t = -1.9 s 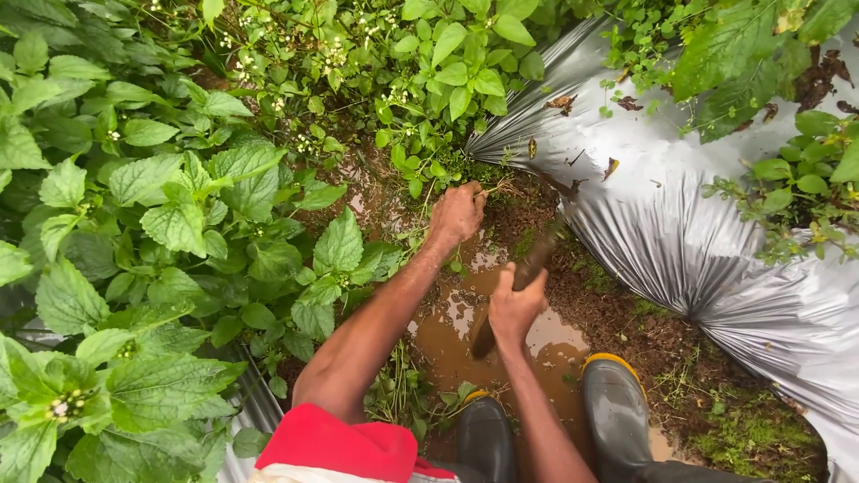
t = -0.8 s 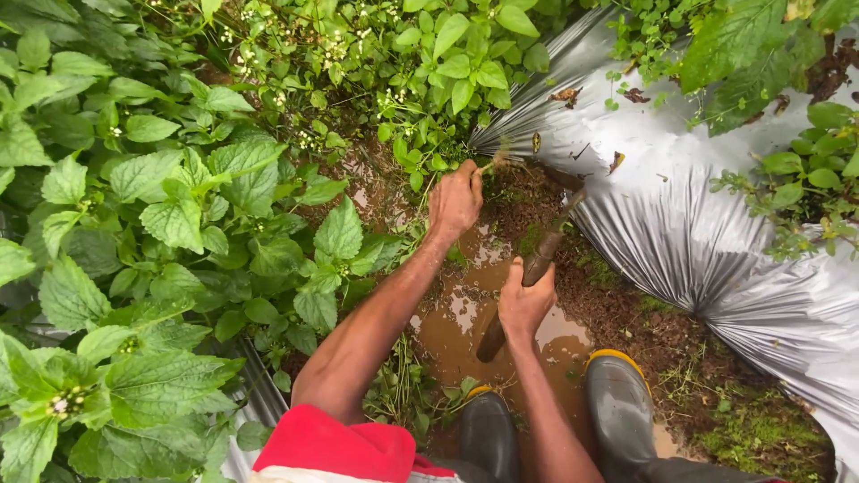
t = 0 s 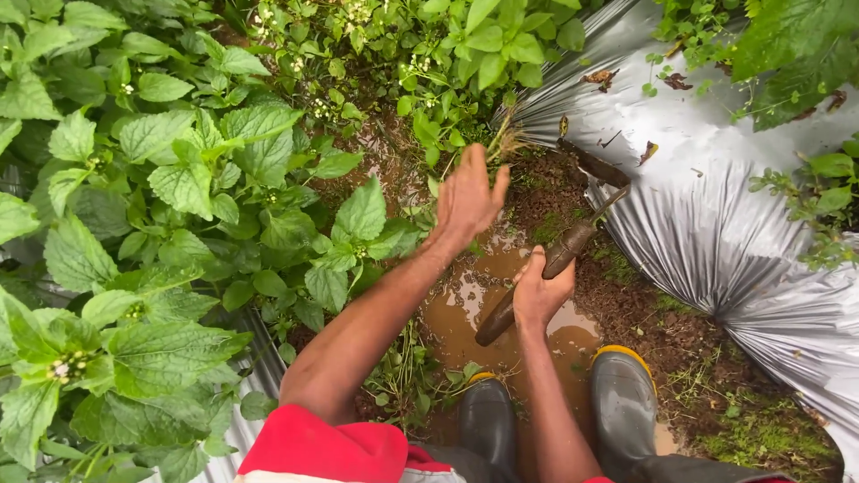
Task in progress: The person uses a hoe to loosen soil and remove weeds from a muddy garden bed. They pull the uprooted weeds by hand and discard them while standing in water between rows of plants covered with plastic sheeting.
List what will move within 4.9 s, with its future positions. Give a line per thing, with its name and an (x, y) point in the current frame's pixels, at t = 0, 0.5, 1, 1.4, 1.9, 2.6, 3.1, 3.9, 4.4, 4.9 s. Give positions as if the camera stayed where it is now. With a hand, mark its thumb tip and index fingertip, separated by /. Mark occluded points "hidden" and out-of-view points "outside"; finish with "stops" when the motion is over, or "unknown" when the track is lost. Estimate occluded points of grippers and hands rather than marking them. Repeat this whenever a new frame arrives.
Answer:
wooden-handled hoe: (572, 243) (587, 234) (583, 230) (579, 233) (582, 233) (584, 225) (586, 226) (585, 227) (572, 236) (586, 255)
bunch of weeds with roots: (494, 148) (515, 164) (507, 162) (511, 166) (514, 183) (508, 158) (516, 169) (529, 173) (508, 172) (516, 171)
left hand: (501, 167)/(488, 160) (496, 197)/(493, 183) (493, 187)/(492, 195) (512, 186)/(500, 194) (511, 202)/(500, 202) (508, 176)/(494, 171) (517, 192)/(507, 192) (528, 193)/(519, 205) (501, 187)/(497, 198) (524, 191)/(497, 181)
right hand: (537, 250)/(535, 256) (550, 246)/(548, 253) (547, 243)/(544, 251) (546, 246)/(542, 255) (547, 247)/(541, 257) (546, 240)/(546, 247) (549, 242)/(547, 252) (550, 242)/(544, 254) (538, 248)/(535, 257) (549, 271)/(546, 278)

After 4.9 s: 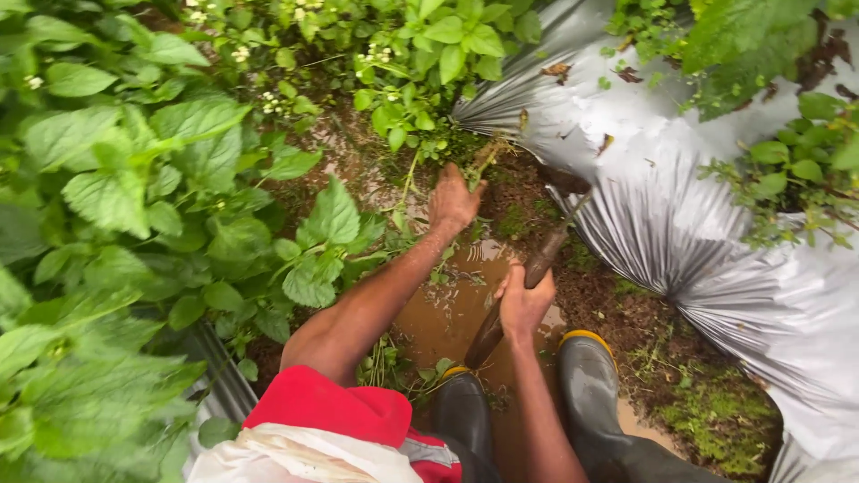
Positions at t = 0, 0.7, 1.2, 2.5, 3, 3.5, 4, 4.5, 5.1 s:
wooden-handled hoe: (550, 247) (519, 241) (518, 240) (525, 239) (524, 237) (518, 236) (489, 187) (479, 206) (466, 198)
bunch of weeds with roots: (478, 165) (473, 154) (470, 155) (466, 171) (468, 169) (493, 185) (424, 164) (414, 175) (413, 174)
left hand: (487, 185)/(460, 175) (476, 176)/(462, 169) (462, 176)/(460, 162) (460, 198)/(453, 199) (456, 200)/(453, 194) (462, 174)/(472, 165) (424, 194)/(413, 169) (427, 183)/(430, 201) (421, 180)/(420, 203)
right hand: (515, 264)/(513, 271) (489, 259)/(491, 268) (492, 258)/(492, 265) (498, 256)/(495, 265) (496, 254)/(495, 263) (489, 251)/(489, 260) (466, 208)/(471, 218) (457, 226)/(460, 222) (450, 227)/(460, 233)

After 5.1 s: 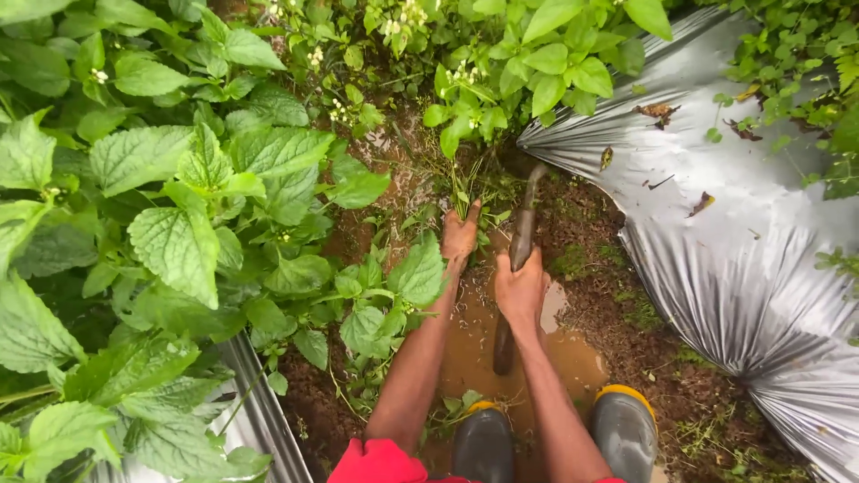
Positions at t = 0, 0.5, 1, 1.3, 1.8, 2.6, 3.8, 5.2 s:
wooden-handled hoe: (522, 231) (515, 237) (538, 237) (516, 234) (530, 254) (541, 268) (542, 249) (540, 274)
bunch of weeds with roots: (463, 192) (461, 195) (461, 193) (457, 193) (455, 200) (461, 203) (459, 206) (492, 255)
left hand: (472, 199)/(466, 222) (473, 204)/(465, 226) (483, 203)/(462, 217) (479, 200)/(467, 226) (476, 208)/(462, 233) (475, 215)/(472, 236) (475, 221)/(471, 240) (477, 283)/(444, 230)
right hand: (500, 259)/(509, 267) (498, 261)/(504, 266) (513, 259)/(520, 261) (501, 266)/(506, 266) (503, 279)/(511, 284) (514, 293)/(520, 302) (514, 267)/(513, 274) (509, 291)/(507, 294)

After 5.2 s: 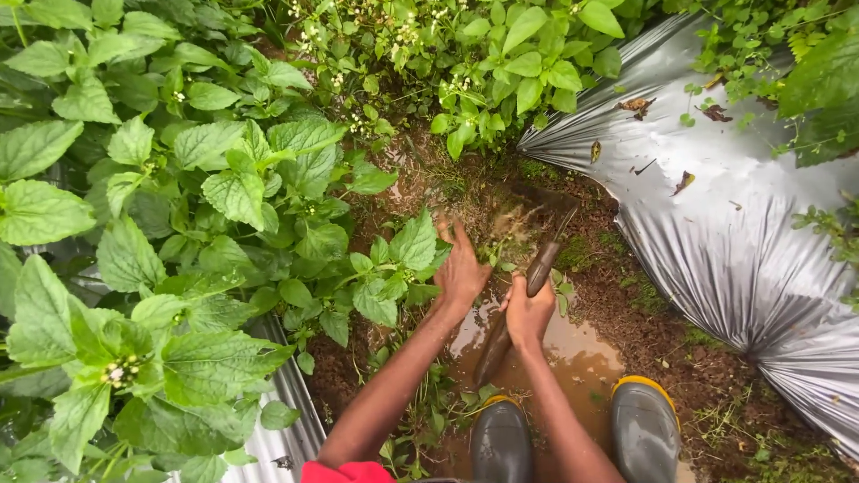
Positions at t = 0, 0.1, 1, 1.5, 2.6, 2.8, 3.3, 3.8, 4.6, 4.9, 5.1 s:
wooden-handled hoe: (544, 262) (548, 259) (496, 198) (481, 204) (503, 215) (505, 220) (509, 251) (522, 250) (518, 294) (527, 267) (532, 257)
bunch of weeds with roots: (497, 244) (503, 236) (447, 186) (445, 191) (454, 210) (451, 213) (456, 220) (465, 232) (482, 237) (480, 238) (486, 244)
left hand: (483, 271)/(451, 223) (487, 257)/(466, 203) (449, 190)/(447, 186) (452, 194)/(455, 197) (462, 215)/(453, 217) (455, 213)/(448, 215) (453, 221)/(448, 223) (474, 237)/(458, 241) (487, 254)/(463, 237) (487, 257)/(472, 247) (493, 261)/(486, 274)
right hand: (515, 279)/(514, 283) (524, 273)/(521, 279) (489, 187)/(485, 203) (470, 197)/(471, 216) (493, 212)/(493, 228) (493, 216)/(494, 233) (499, 248)/(496, 266) (513, 250)/(508, 268) (508, 291)/(501, 311) (515, 266)/(510, 284) (518, 259)/(519, 276)

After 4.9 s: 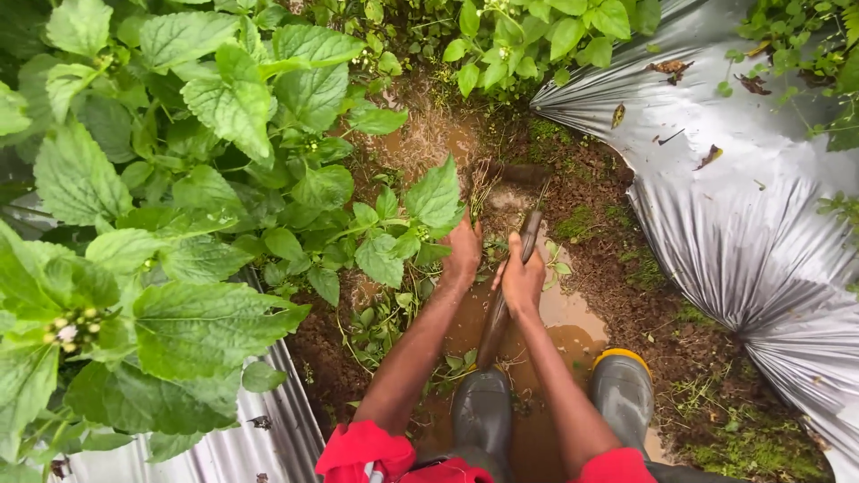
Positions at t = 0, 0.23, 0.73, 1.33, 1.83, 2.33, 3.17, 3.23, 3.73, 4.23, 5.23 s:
wooden-handled hoe: (526, 237) (530, 228) (520, 265) (525, 247) (504, 278) (476, 310) (543, 275) (542, 275) (530, 299) (507, 316) (470, 253)
bunch of weeds with roots: (475, 204) (478, 211) (492, 202) (492, 220) (472, 237) (454, 273) (445, 315) (448, 313) (410, 325) (416, 364) (416, 364)
left hand: (481, 224)/(466, 212) (483, 229)/(474, 241) (499, 198)/(493, 178) (462, 227)/(465, 209) (470, 256)/(469, 235) (449, 286)/(452, 274) (441, 301)/(439, 307) (439, 297)/(440, 305) (479, 358)/(485, 309) (444, 358)/(429, 320) (414, 312)/(421, 294)
right hand: (514, 235)/(506, 253) (517, 228)/(515, 246) (511, 262)/(500, 279) (513, 246)/(504, 264) (492, 277)/(484, 296) (468, 303)/(463, 320) (532, 272)/(525, 285) (531, 275)/(524, 287) (534, 292)/(524, 305) (500, 309)/(495, 317) (459, 244)/(456, 263)

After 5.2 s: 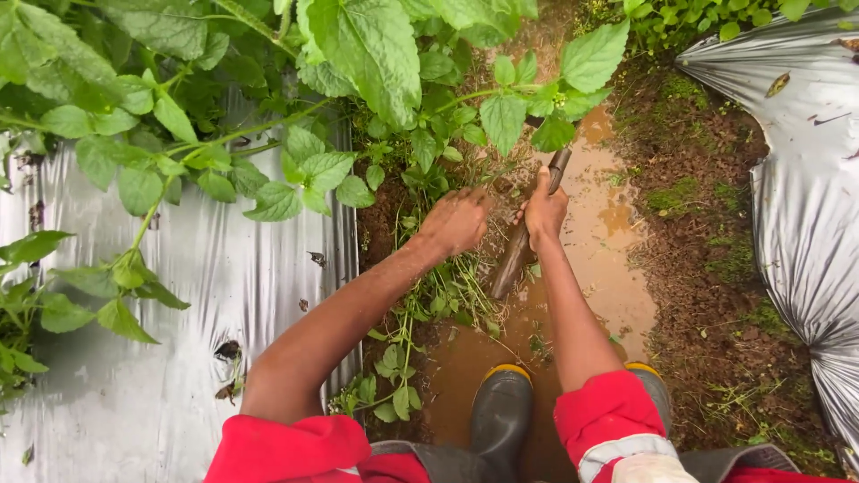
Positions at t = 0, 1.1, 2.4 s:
wooden-handled hoe: (550, 182) (582, 160) (595, 216)
left hand: (476, 219)/(488, 207) (510, 197)/(512, 188) (476, 226)/(488, 221)
right hand: (545, 169)/(531, 190) (577, 155)/(562, 177) (587, 208)/(573, 225)

